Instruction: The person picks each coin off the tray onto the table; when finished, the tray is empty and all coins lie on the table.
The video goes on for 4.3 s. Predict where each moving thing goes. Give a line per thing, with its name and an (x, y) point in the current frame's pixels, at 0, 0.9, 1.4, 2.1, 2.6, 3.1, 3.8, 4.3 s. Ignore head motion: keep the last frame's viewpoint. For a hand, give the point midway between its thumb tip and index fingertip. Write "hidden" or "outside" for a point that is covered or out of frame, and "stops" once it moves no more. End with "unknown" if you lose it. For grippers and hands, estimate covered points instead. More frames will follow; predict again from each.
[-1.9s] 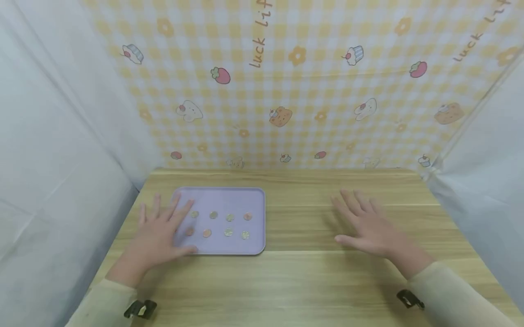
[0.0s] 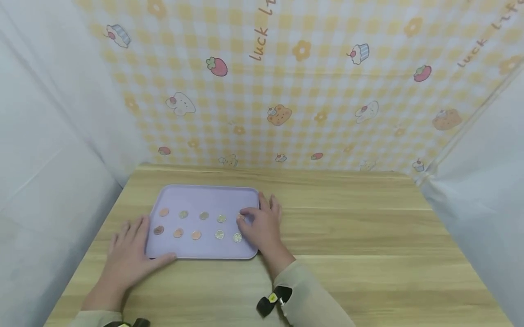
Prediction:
copper coin: (240, 219) (238, 218) (238, 218) (243, 212) (263, 206) (270, 213) stops
right hand: (236, 217) (232, 221) (231, 220) (238, 212) (257, 206) (264, 214) stops

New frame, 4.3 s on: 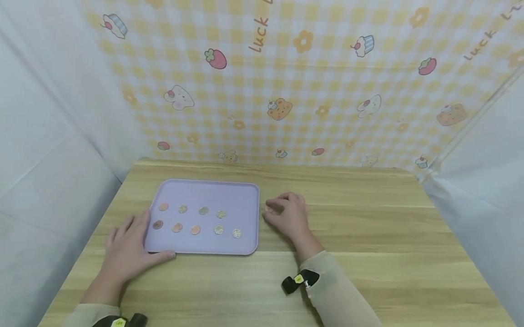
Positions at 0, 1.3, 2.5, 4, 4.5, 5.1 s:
pale gold coin: (237, 233) (237, 230) (233, 233) (237, 228) (247, 225) (269, 229)
right hand: (262, 208) (232, 232) (226, 236) (228, 231) (238, 228) (260, 231)

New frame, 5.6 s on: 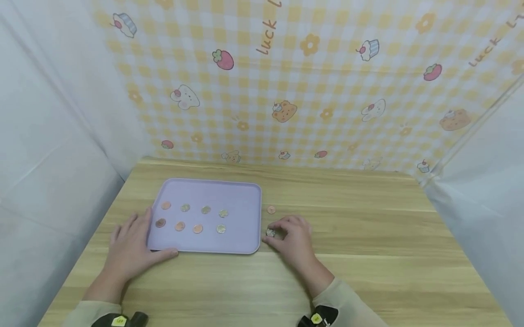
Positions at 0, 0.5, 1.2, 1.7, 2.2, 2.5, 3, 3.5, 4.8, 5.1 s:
right hand: (263, 236) (263, 234) (262, 228) (248, 224) (222, 223) (217, 227) (215, 228) (216, 231) stops

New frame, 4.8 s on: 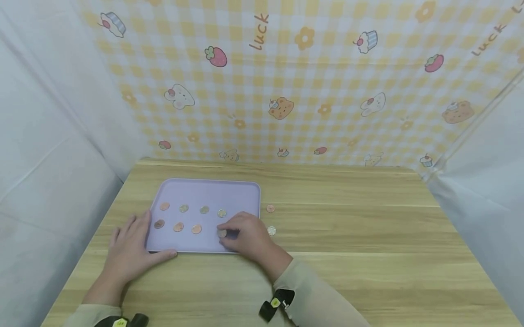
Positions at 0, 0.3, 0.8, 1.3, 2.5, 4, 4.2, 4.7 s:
pale gold coin: (222, 233) (223, 233) (222, 231) (225, 226) (291, 208) stops
right hand: (215, 236) (215, 234) (215, 232) (218, 230) (284, 209) (287, 209) (287, 207) (269, 198)

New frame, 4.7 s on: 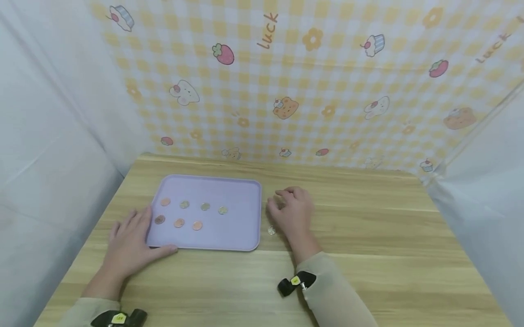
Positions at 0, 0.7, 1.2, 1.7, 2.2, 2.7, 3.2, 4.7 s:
pale gold coin: (223, 210) (223, 210) (222, 211) (223, 212) (225, 213) (223, 213) (225, 208) (246, 213)
right hand: (271, 197) (229, 199) (216, 210) (218, 213) (219, 214) (214, 215) (218, 207) (237, 215)

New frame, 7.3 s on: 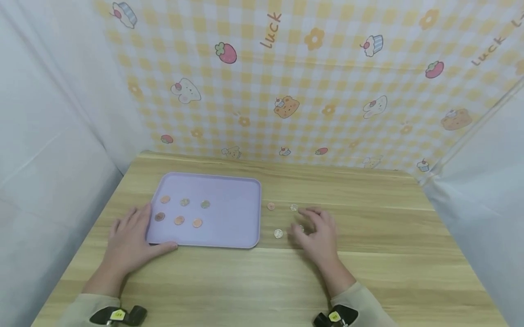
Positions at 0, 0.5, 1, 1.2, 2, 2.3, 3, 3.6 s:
right hand: (292, 222) (266, 221) (238, 221) (235, 220) (197, 220) (189, 223) (192, 224) (188, 229)

